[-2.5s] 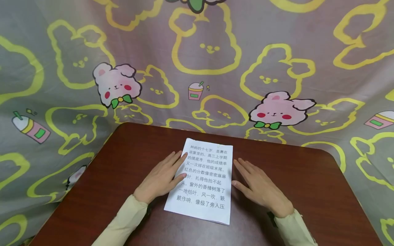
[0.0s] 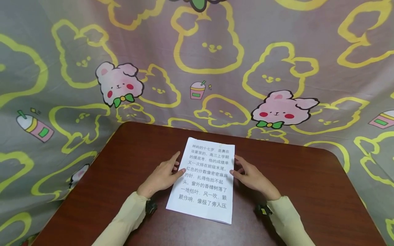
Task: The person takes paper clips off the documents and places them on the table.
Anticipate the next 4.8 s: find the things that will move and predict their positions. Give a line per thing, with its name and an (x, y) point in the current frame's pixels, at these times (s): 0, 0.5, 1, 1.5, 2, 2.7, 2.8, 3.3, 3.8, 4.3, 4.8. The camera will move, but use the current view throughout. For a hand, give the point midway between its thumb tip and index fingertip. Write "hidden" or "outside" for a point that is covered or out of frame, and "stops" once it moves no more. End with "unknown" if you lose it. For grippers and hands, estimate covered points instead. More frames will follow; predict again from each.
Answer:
stack of white printed documents: (204, 178) (203, 179) (204, 179) (205, 181) (207, 176) (207, 173) (208, 172) (209, 170) (209, 169) (211, 173) (212, 176)
yellow paper clip: (221, 145) (220, 145) (221, 146) (221, 145) (223, 138) (226, 133) (226, 132) (228, 130) (229, 128) (232, 132) (235, 135)
right hand: (231, 164) (230, 161) (231, 159) (234, 158) (231, 162) (231, 158) (232, 158) (233, 156) (235, 156) (236, 151) (241, 143)

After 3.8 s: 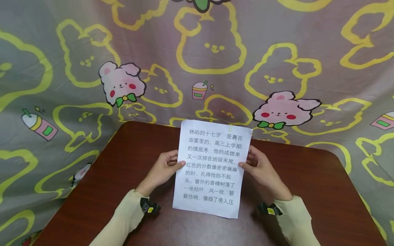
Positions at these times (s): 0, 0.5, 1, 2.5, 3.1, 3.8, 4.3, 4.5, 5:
stack of white printed documents: (211, 169) (212, 173) (214, 175) (215, 179) stops
yellow paper clip: (231, 128) (234, 133) (237, 135) (239, 137) (239, 137) (240, 138) (244, 136) (246, 135) (251, 134)
left hand: (186, 159) (188, 161) (189, 161) (192, 164) stops
right hand: (237, 156) (238, 151) (243, 143) (237, 139) (238, 139) (239, 140) (243, 138) (243, 138) (249, 135)

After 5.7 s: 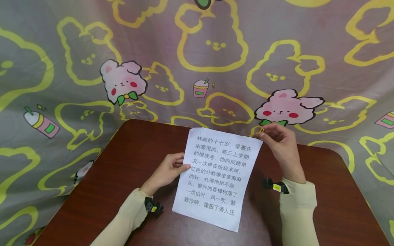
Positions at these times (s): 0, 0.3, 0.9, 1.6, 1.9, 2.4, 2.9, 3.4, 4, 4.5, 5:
yellow paper clip: (262, 131) (262, 131) hidden hidden hidden hidden hidden hidden (254, 164) stops
right hand: (259, 131) (260, 132) (257, 143) (252, 150) (252, 154) (253, 158) (254, 162) stops

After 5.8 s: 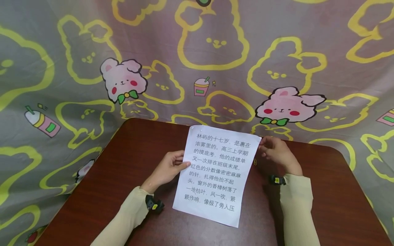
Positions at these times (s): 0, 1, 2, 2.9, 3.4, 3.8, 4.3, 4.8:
right hand: (259, 148) (262, 136) (259, 130) (237, 128) (221, 127) (209, 128) (204, 129) (202, 132)

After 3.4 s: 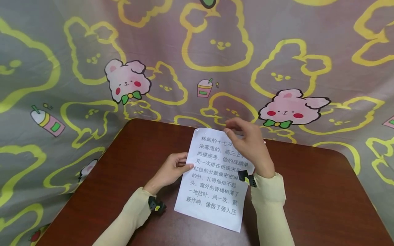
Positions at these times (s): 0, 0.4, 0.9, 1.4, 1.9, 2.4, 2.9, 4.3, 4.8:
pale pink paper clip: hidden hidden (208, 132) (208, 131) (208, 132) (208, 132) (208, 131) (213, 124) (214, 125)
right hand: (225, 129) (212, 129) (207, 130) (205, 133) (204, 134) (204, 135) (205, 134) (210, 126) (211, 126)

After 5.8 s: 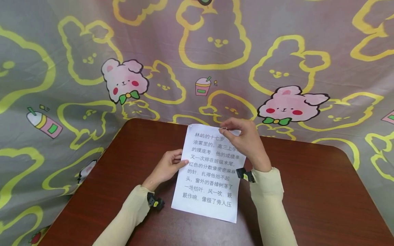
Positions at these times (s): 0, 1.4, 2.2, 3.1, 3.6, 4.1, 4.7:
stack of white printed documents: (211, 172) (205, 165) (203, 166) (201, 169) (200, 169) stops
pale pink paper clip: (223, 128) (243, 138) (256, 145) (262, 156) (264, 159) (261, 160) hidden
left hand: (190, 158) (184, 155) (182, 156) (181, 158) (181, 158) (178, 156) unknown
right hand: (220, 130) (242, 140) (256, 146) (263, 157) (264, 160) (263, 161) unknown

